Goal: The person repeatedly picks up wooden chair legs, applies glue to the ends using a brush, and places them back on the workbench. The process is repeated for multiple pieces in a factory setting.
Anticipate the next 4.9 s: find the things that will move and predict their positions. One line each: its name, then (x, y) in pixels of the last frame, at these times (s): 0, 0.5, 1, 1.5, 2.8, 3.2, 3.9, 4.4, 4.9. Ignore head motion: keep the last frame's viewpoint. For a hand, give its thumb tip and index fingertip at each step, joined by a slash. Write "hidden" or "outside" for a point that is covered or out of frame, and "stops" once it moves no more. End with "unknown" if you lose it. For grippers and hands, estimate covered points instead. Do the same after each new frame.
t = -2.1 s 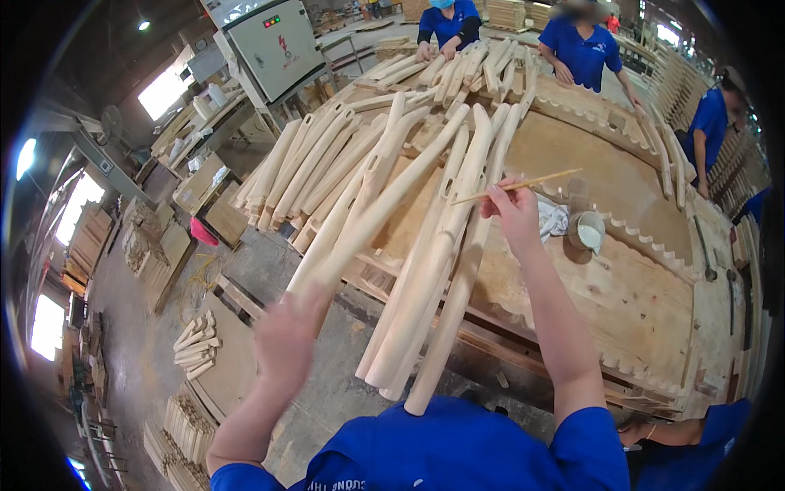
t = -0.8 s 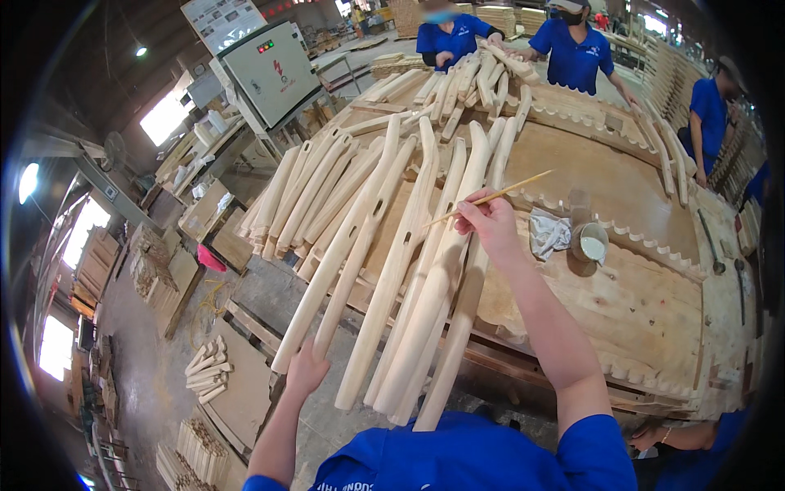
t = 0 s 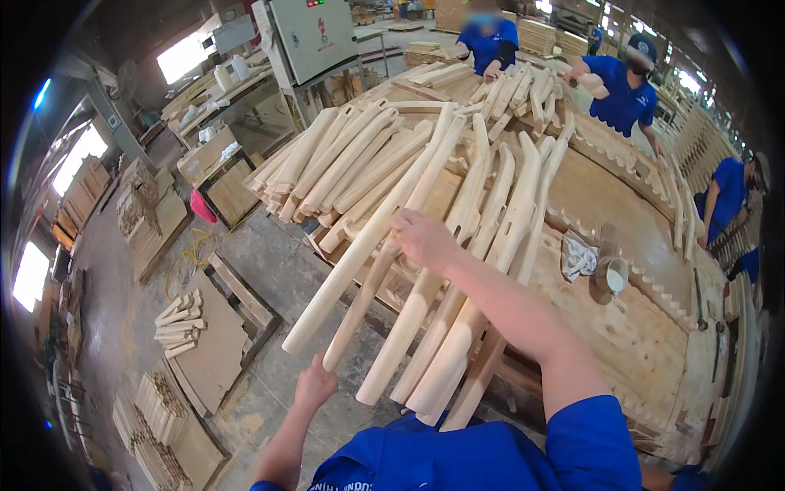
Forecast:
thin wooden glue brush: (478, 213) (434, 212) (522, 189) (545, 218) (521, 238) (518, 230) (419, 203) (408, 203) (404, 208)
curved wooden chair leg: (391, 245) (396, 246) (410, 243) (411, 241) (422, 241) (413, 240) stops
curved wooden chair leg: (377, 227) (377, 227) (388, 229) (425, 225) (425, 225) (391, 231) (354, 250) (362, 239) (364, 235)
left hand: (335, 377)/(326, 357) (340, 376)/(330, 357) (315, 372)/(309, 343) (312, 362)/(318, 321) (357, 364)/(344, 321) (320, 325)/(320, 294) (320, 368)/(334, 341) (322, 367)/(337, 341) (327, 365)/(343, 342)
right hand: (401, 223)/(406, 222) (414, 220)/(419, 223) (495, 187)/(499, 192) (524, 217)/(525, 222) (502, 230)/(503, 234) (496, 224)/(498, 229) (397, 214)/(404, 217) (389, 212)/(396, 216) (386, 219)/(392, 218)

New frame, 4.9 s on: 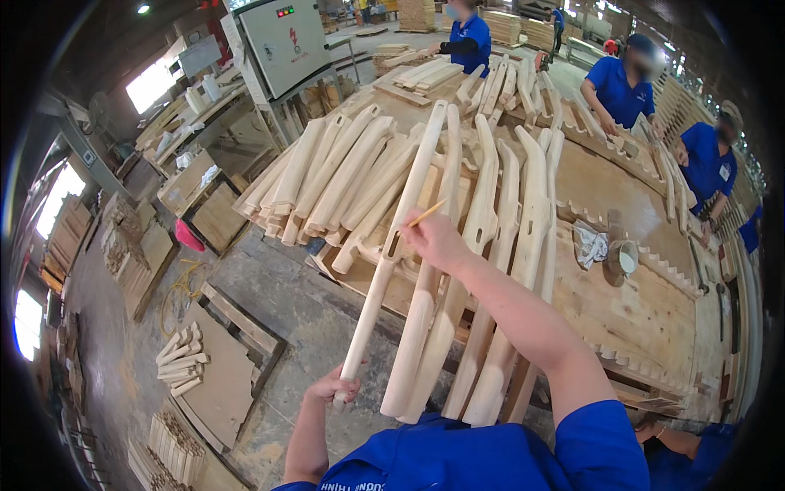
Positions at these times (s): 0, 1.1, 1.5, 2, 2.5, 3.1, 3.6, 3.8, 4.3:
thin wooden glue brush: (422, 216) (496, 176) (494, 174) (498, 177) (492, 177) (471, 172) (454, 166) (441, 175) (435, 182)
curved wooden chair leg: (391, 252) (411, 228) (404, 211) (415, 228) (409, 217) (409, 209) (405, 211) (408, 216) (403, 217)
left hand: (354, 389)/(365, 361) (336, 352)/(343, 317) (310, 346)/(322, 310) (345, 369)/(342, 322) (360, 361)/(367, 338) (351, 361)/(358, 337) stops
right hand: (405, 230)/(411, 229) (468, 173)/(471, 178) (470, 171)/(470, 177) (471, 172)/(473, 180) (469, 173)/(472, 180) (449, 176)/(451, 181) (434, 175)/(435, 179) (425, 188)/(429, 190) (420, 192)/(429, 194)

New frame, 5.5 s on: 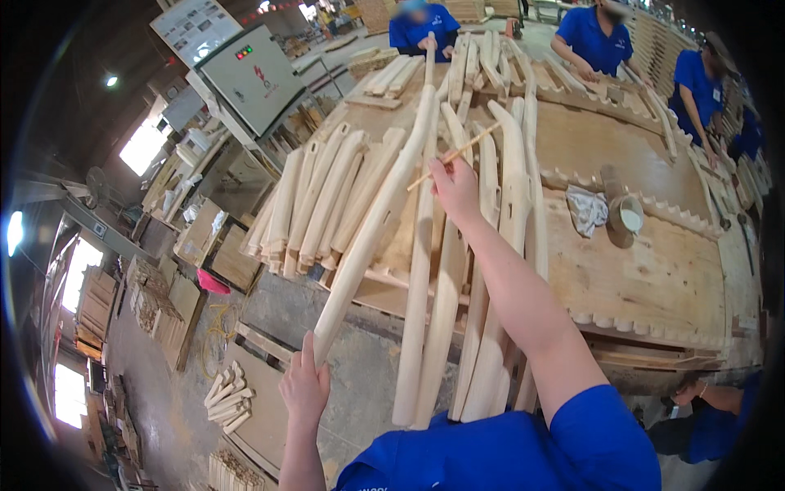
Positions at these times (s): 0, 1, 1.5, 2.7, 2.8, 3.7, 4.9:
thin wooden glue brush: (454, 155) (458, 156) (585, 142) (648, 209) (652, 213) (644, 230) (647, 234)
curved wooden chair leg: (538, 239) (538, 239) (538, 239) (568, 248) (563, 253) (554, 237) (574, 257)
left hand: (337, 377)/(318, 340) (323, 356)/(325, 343) (460, 454)/(464, 432) (574, 385)/(568, 361) (570, 387)/(554, 362) (546, 385)/(528, 364) (555, 407)/(548, 404)
right hand: (432, 161)/(435, 168) (428, 163)/(432, 170) (578, 146)/(579, 150) (658, 207)/(655, 204) (657, 209)/(653, 207) (651, 235)/(650, 233) (654, 240)/(650, 240)

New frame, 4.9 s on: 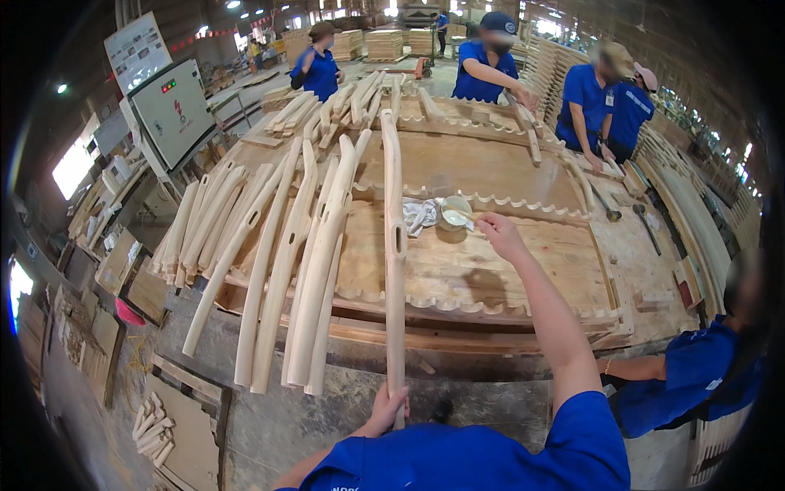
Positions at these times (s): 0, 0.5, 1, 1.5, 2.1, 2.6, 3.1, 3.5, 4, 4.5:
thin wooden glue brush: (472, 220) (435, 230) (429, 226) (432, 245) (433, 241) (416, 208) (424, 197) (413, 193) (426, 218) (434, 231)
right hand: (478, 223)/(478, 225) (445, 234)/(451, 243) (441, 230)/(450, 231) (442, 250)/(452, 249) (444, 247)/(454, 247) (429, 212)/(427, 212) (417, 216)/(415, 213) (410, 214)/(410, 215) (444, 216)/(445, 213) (444, 237)/(455, 237)

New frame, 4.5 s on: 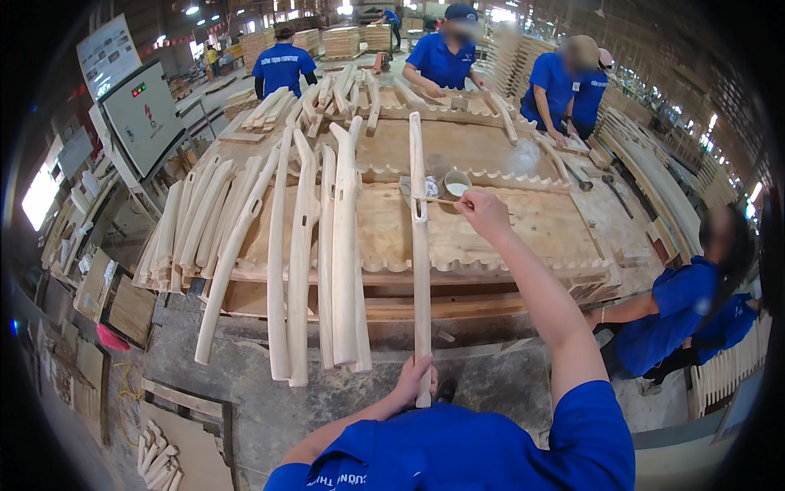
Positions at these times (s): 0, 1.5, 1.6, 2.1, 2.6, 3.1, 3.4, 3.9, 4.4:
thin wooden glue brush: (446, 201) (440, 210) (448, 224) (607, 276) (654, 312) (629, 283) (579, 238) (477, 169) (473, 194)
curved wooden chair leg: (420, 230) (437, 226) (443, 224) (576, 194) (636, 228) (640, 235) stops
curved wooden chair leg: (343, 225) (343, 225) (343, 225) (343, 225) (343, 225) (343, 225) (343, 225) (331, 211) (369, 208)
left hand: (430, 356)/(431, 361) (427, 359)/(427, 362) (432, 363)/(429, 363) (531, 328)/(524, 324) (618, 288)/(608, 289) (604, 304)/(596, 302) (388, 294)/(366, 263) (347, 310)/(320, 274) (404, 351)/(368, 315)
right hand: (457, 205)/(466, 205) (450, 209)/(457, 209) (462, 222)/(467, 220) (609, 284)/(607, 283) (653, 324)/(652, 324) (630, 292)/(628, 293) (575, 229)/(574, 229) (474, 176)/(473, 176) (483, 194)/(483, 196)

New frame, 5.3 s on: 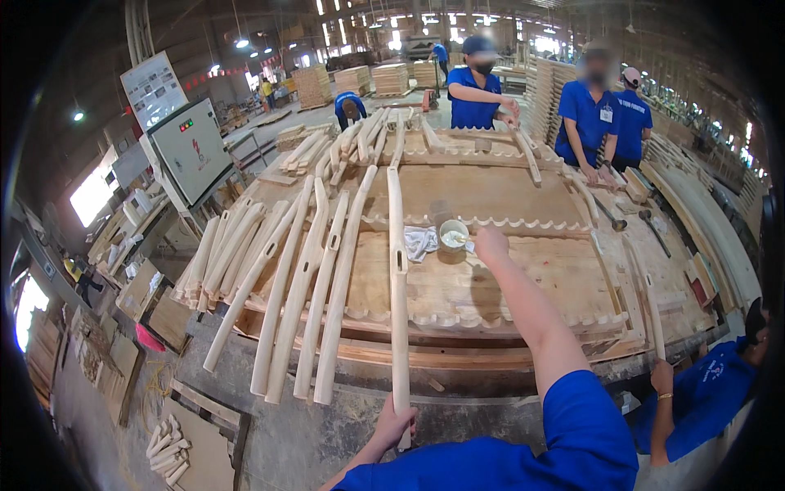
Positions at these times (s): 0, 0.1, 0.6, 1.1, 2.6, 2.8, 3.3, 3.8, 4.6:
thin wooden glue brush: (472, 233) (474, 240) (475, 237) (475, 236) (426, 248) (425, 252) (427, 249) (428, 267) (404, 210)
right hand: (481, 240)/(483, 240) (481, 243)/(484, 244) (485, 240)/(487, 241) (484, 239)/(486, 240) (436, 250)/(439, 248) (435, 256)/(438, 256) (439, 253)/(442, 253) (443, 266)/(447, 266) (405, 242)/(406, 241)

